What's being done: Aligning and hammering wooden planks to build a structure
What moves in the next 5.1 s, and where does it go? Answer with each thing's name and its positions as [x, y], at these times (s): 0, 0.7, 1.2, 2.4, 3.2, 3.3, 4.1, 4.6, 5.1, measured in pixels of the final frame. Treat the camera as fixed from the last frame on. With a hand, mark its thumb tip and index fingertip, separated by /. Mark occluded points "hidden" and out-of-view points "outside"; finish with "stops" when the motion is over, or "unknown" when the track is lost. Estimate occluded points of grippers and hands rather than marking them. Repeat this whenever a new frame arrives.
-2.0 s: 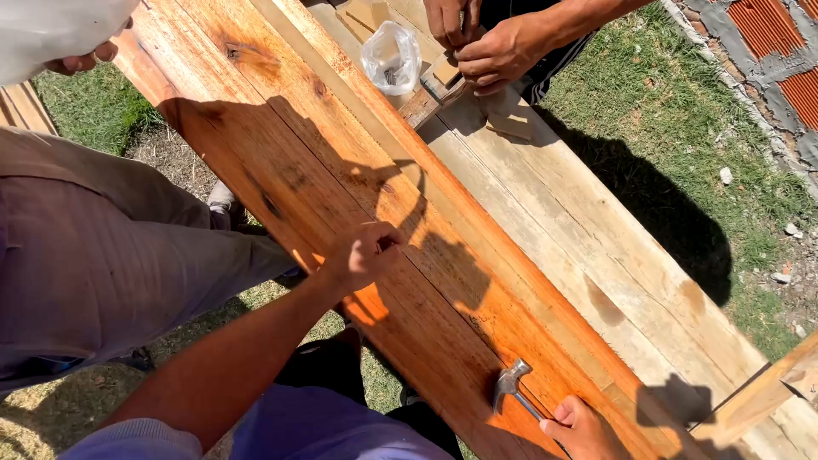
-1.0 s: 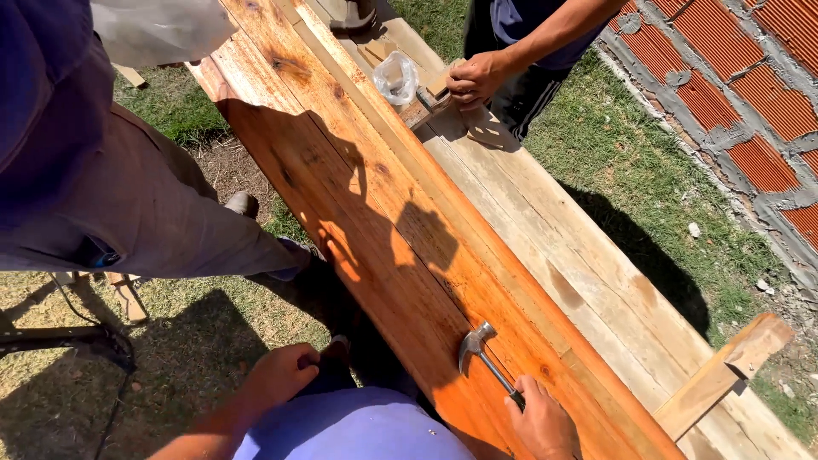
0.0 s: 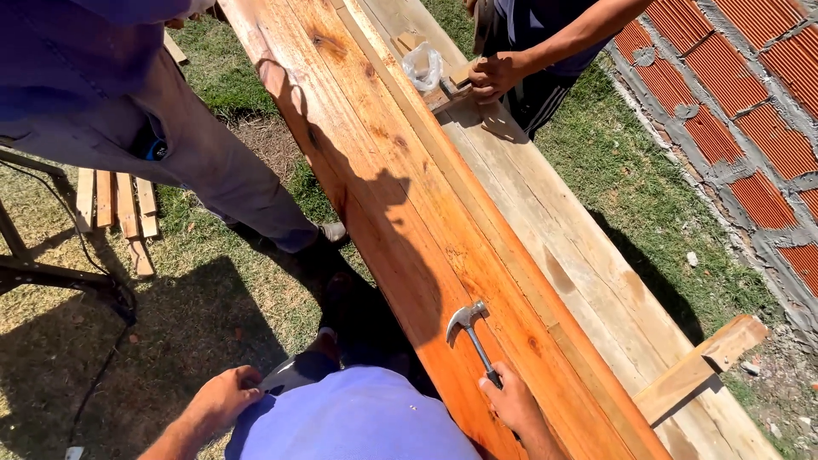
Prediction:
claw hammer with black grip: [481, 350] [477, 352] [472, 351] [466, 362] stops
small flat wooden block: [497, 134] [497, 134] [497, 134] [497, 134] [497, 134] [490, 132] [635, 275] [745, 338] [744, 343]
small steel nail: hidden hidden hidden hidden hidden hidden hidden [467, 260] [514, 247]
left hand: [258, 396]/[261, 385] [273, 378]/[273, 368] unknown
right hand: [482, 380]/[487, 384] [478, 384]/[490, 377] [505, 378]/[518, 360] [498, 325]/[526, 323] [490, 154]/[501, 137] [490, 152]/[500, 135] [620, 277]/[636, 276] [732, 335]/[751, 346] [728, 341]/[747, 349]

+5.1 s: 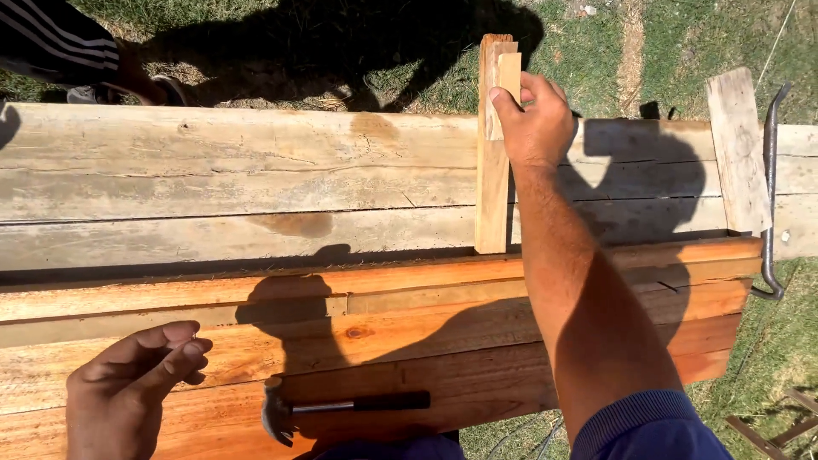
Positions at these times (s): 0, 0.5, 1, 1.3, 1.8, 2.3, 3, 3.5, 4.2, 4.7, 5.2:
small flat wooden block: [510, 80] [519, 81] [520, 77] [519, 83] [525, 85] [533, 101] [528, 108] [532, 110] [530, 109] [533, 114] [522, 107]
small steel nail: [199, 339] [363, 192] [522, 117] [524, 74] [519, 84] [526, 83] [526, 85] [522, 86] [524, 95] [523, 99] [516, 91]
left hand: [200, 348]/[194, 332] [358, 194]/[353, 190] [516, 121]/[516, 91] [521, 75]/[526, 73] [515, 86]/[519, 89] [524, 84]/[527, 85] [524, 85]/[524, 89] [520, 89]/[520, 92] [523, 91]/[520, 95] [522, 94]/[514, 104] [514, 92]/[507, 98]
right hand: [498, 93]/[518, 80] [502, 88]/[522, 84] [507, 89]/[511, 74] [498, 94]/[509, 88] [498, 103]/[513, 96] [500, 127]/[533, 92] [496, 122]/[526, 94] [495, 124]/[528, 94] [490, 122]/[526, 95] [387, 376]/[402, 383] [305, 414]/[297, 415]

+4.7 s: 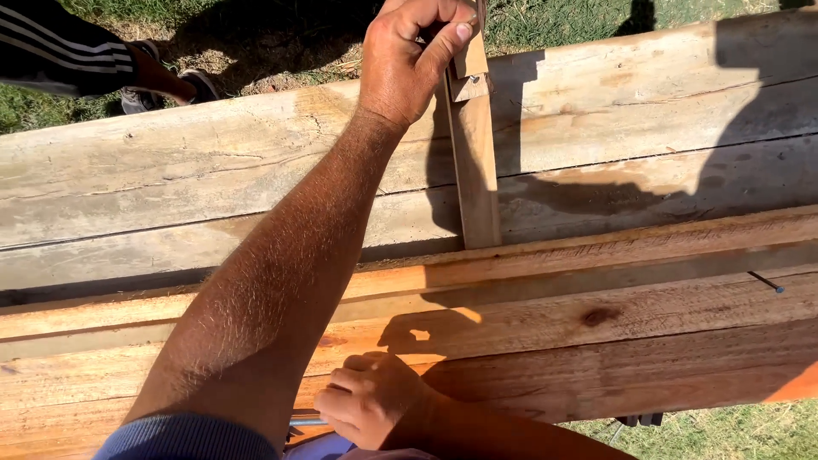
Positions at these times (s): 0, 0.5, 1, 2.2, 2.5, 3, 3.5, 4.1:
small flat wooden block: [472, 49] [467, 37] [465, 43] [464, 8] [482, 2] [484, 3] [487, 4] [475, 12]
small steel nail: [470, 24] [467, 13] [469, 21] [478, 22] [492, 17] hidden hidden [475, 35]
left hand: [467, 18]/[459, 35] [464, 16]/[455, 26] [466, 15]/[448, 32] [473, 20]/[477, 17] [488, 22]/[493, 22] [481, 52]/[484, 42] [497, 25]/[507, 24] [450, 52]/[468, 42]
right hand: [323, 392]/[342, 399] [291, 403]/[289, 401] [287, 418]/[297, 431] [475, 80]/[485, 36] [494, 78]/[503, 56] unknown

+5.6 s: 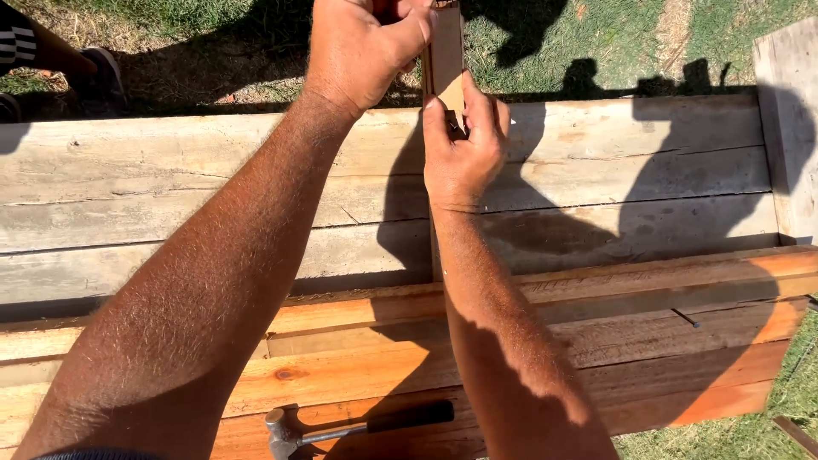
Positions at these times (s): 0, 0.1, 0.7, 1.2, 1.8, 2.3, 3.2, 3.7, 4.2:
claw hammer with black grip: [350, 429] [350, 429] [350, 429] [350, 429] [350, 429] [350, 429] outside outside outside
small flat wooden block: [446, 59] [446, 62] [449, 66] [444, 61] [453, 55] [456, 53] [424, 72] stops
small steel nail: [431, 13] [428, 22] [458, 66] [351, 132] outside outside outside hidden hidden
left hand: [424, 23]/[404, 29] [424, 31]/[412, 26] [457, 64]/[449, 63] [354, 143]/[345, 144] outside outside outside outside outside
right hand: [435, 104]/[465, 80] [434, 103]/[466, 79] [434, 107]/[465, 78] [431, 106]/[464, 82] [448, 91]/[472, 70] [447, 83]/[494, 65] outside unknown

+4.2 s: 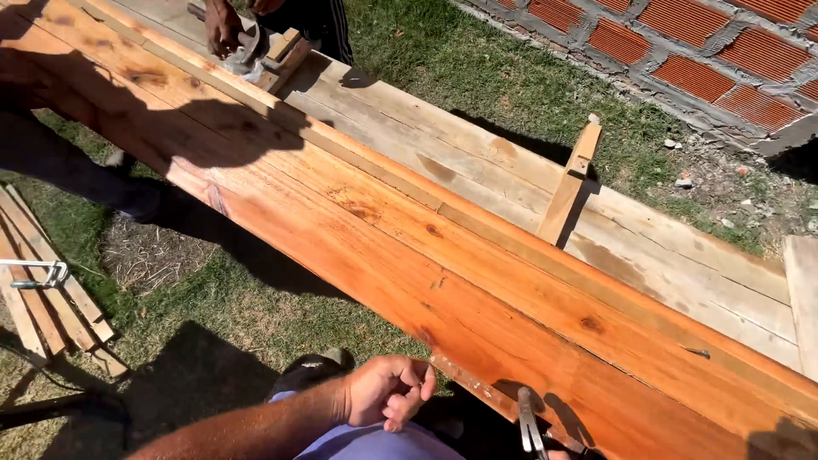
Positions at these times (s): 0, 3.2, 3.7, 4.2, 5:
claw hammer with black grip: [537, 441] hidden hidden [407, 274] [338, 229]
left hand: [409, 385]/[423, 394] [257, 300]/[235, 302] [142, 218]/[152, 207] [63, 193]/[70, 183] [39, 84]/[67, 103]

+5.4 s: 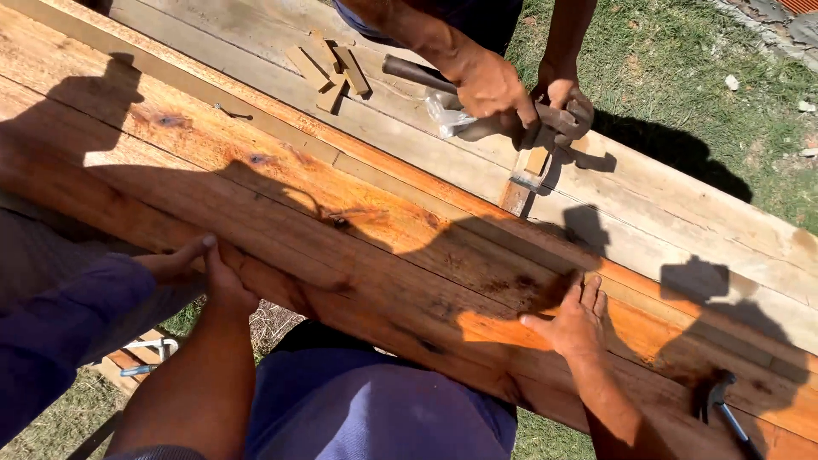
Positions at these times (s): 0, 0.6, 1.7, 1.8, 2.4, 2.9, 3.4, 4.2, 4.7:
left hand: [210, 223]/[237, 235] [209, 226]/[243, 244] [210, 223]/[239, 246] [211, 223]/[240, 246] [210, 226]/[236, 248] [222, 231]/[234, 258] [214, 232]/[250, 269] [203, 243]/[251, 283] [195, 239]/[251, 278]
right hand: [519, 319]/[581, 275] [517, 317]/[579, 270] [516, 317]/[580, 269] [516, 317]/[579, 268] [521, 313]/[582, 265] [518, 313]/[581, 266] [523, 308]/[584, 267] [452, 242]/[453, 230] [252, 297]/[236, 285]

